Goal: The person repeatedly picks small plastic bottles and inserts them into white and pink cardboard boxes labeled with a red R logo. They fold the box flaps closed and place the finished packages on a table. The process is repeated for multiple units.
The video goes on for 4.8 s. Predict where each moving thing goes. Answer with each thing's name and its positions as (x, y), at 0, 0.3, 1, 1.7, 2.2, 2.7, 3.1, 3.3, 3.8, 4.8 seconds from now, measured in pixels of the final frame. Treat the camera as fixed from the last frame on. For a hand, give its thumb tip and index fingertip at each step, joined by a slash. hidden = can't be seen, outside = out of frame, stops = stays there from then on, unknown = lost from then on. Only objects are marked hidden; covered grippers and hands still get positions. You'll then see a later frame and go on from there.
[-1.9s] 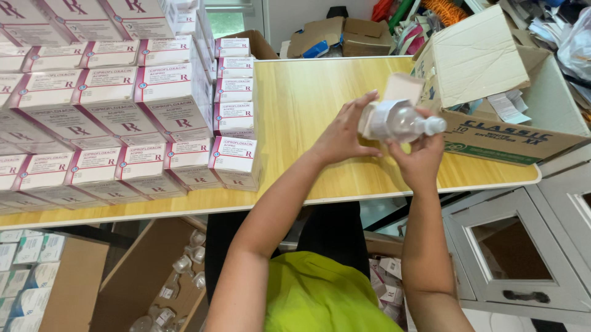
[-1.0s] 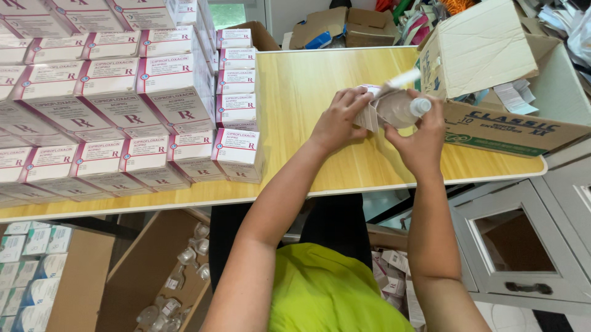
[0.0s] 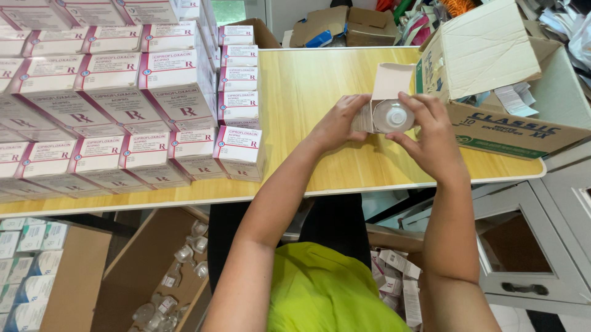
white and pink medicine box: (379, 113) (379, 112) (378, 113) (383, 125) (390, 129) (390, 129) (389, 128) (386, 124) (379, 116) (377, 118)
clear plastic bottle: (392, 116) (392, 119) (393, 115) (389, 128) (392, 132) (386, 131) (385, 129) (384, 126) (385, 124) (388, 119)
left hand: (364, 137)/(371, 97) (363, 138)/(371, 96) (369, 140)/(376, 96) (369, 148)/(381, 106) (366, 151)/(384, 109) (366, 152)/(384, 111) (366, 151)/(383, 109) (370, 150)/(379, 105) (369, 144)/(374, 103) (365, 142)/(370, 100)
right hand: (384, 139)/(400, 97) (382, 141)/(404, 100) (388, 140)/(394, 100) (386, 140)/(396, 112) (399, 161)/(382, 142) (396, 165)/(379, 142) (393, 161)/(383, 149) (395, 156)/(381, 145) (388, 129)/(386, 118) (396, 133)/(376, 125)

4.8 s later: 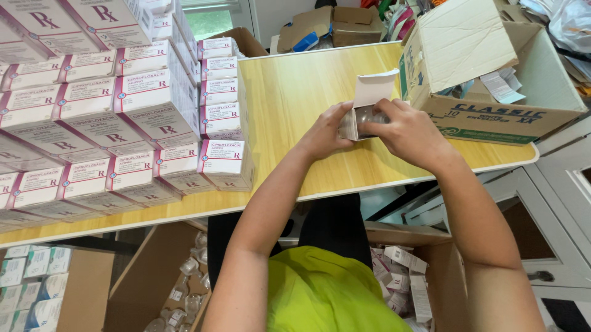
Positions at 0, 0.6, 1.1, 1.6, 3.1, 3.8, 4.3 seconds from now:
right hand: (382, 133)/(362, 126) (384, 130)/(362, 130) (377, 124)/(370, 114) (376, 130)/(375, 120) (396, 140)/(367, 137) (386, 123)/(372, 114) (384, 133)/(372, 122)

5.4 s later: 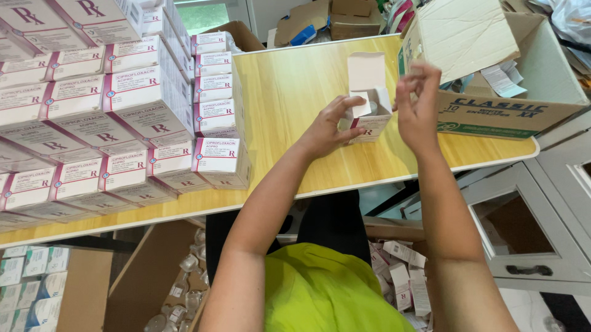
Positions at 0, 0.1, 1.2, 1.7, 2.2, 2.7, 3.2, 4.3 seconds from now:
white and pink medicine box: (369, 115) (369, 115) (364, 82) hidden hidden hidden hidden hidden
left hand: (364, 133)/(364, 102) (363, 132)/(363, 103) (354, 113)/(348, 76) outside unknown
right hand: (398, 84)/(408, 66) (399, 73)/(401, 56) (366, 107)/(390, 79) unknown

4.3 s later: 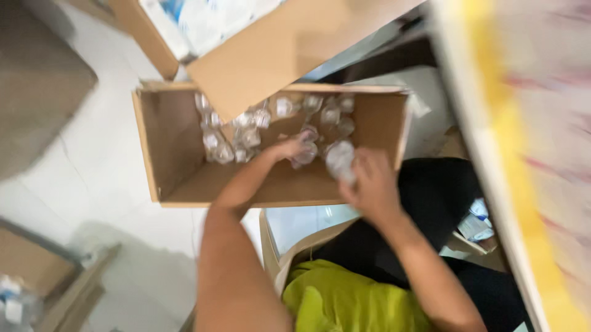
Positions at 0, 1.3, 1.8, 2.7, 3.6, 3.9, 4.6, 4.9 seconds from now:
clear plastic bottle: (304, 148) outside outside stops
clear plastic bottle: (341, 160) outside stops
left hand: (313, 148)/(318, 138) outside outside outside outside outside outside outside
right hand: (345, 178)/(355, 166) outside outside (404, 307)/(422, 309) outside outside outside outside

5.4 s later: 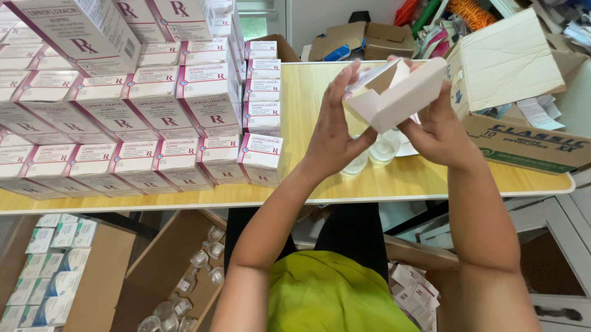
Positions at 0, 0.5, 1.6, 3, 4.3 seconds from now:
white and pink medicine box: (393, 94) (377, 73) (375, 89) (341, 88) (338, 94)
left hand: (379, 130)/(345, 70) (369, 104)/(381, 81) (366, 112)/(373, 84) (347, 112)/(310, 69) (366, 187)/(354, 166)
right hand: (392, 123)/(414, 73) (414, 65)/(415, 45) (391, 80)/(396, 76) (517, 112)/(518, 109) (387, 171)/(389, 169)

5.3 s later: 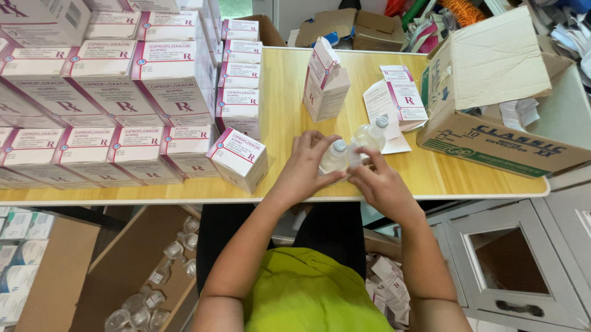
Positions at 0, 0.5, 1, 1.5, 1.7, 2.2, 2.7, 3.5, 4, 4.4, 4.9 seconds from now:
clear plastic bottle: (334, 158) (335, 170) (343, 161) (344, 164) (351, 169) (369, 174) (400, 105) (357, 89) (355, 84) (358, 91) (364, 87)
white and pink medicine box: (325, 85) (325, 85) (325, 85) (325, 85) (325, 85) (323, 76) (341, 82) (337, 77) (338, 75) (343, 76) (349, 81)
folded paper leaflet: (354, 159) (336, 185) (342, 179) (340, 181) (340, 184) (357, 189) (382, 118) (339, 93) (338, 87) hidden hidden
left hand: (340, 176)/(334, 137) (337, 195)/(335, 144) (343, 183)/(331, 140) (335, 181)/(331, 129) (335, 184)/(342, 135) (351, 96)/(337, 63) (349, 103)/(328, 77) (349, 111)/(328, 71) (347, 106)/(329, 70) (354, 111)/(336, 67) (356, 110)/(346, 71)
right hand: (351, 181)/(353, 173) (351, 176)/(352, 169) (345, 189)/(355, 157) (348, 186)/(356, 154) (351, 193)/(350, 153) (363, 193)/(373, 154) (414, 120)/(400, 91) (349, 111)/(356, 68) (345, 107)/(356, 54) (352, 109)/(352, 69) (356, 98)/(361, 74)

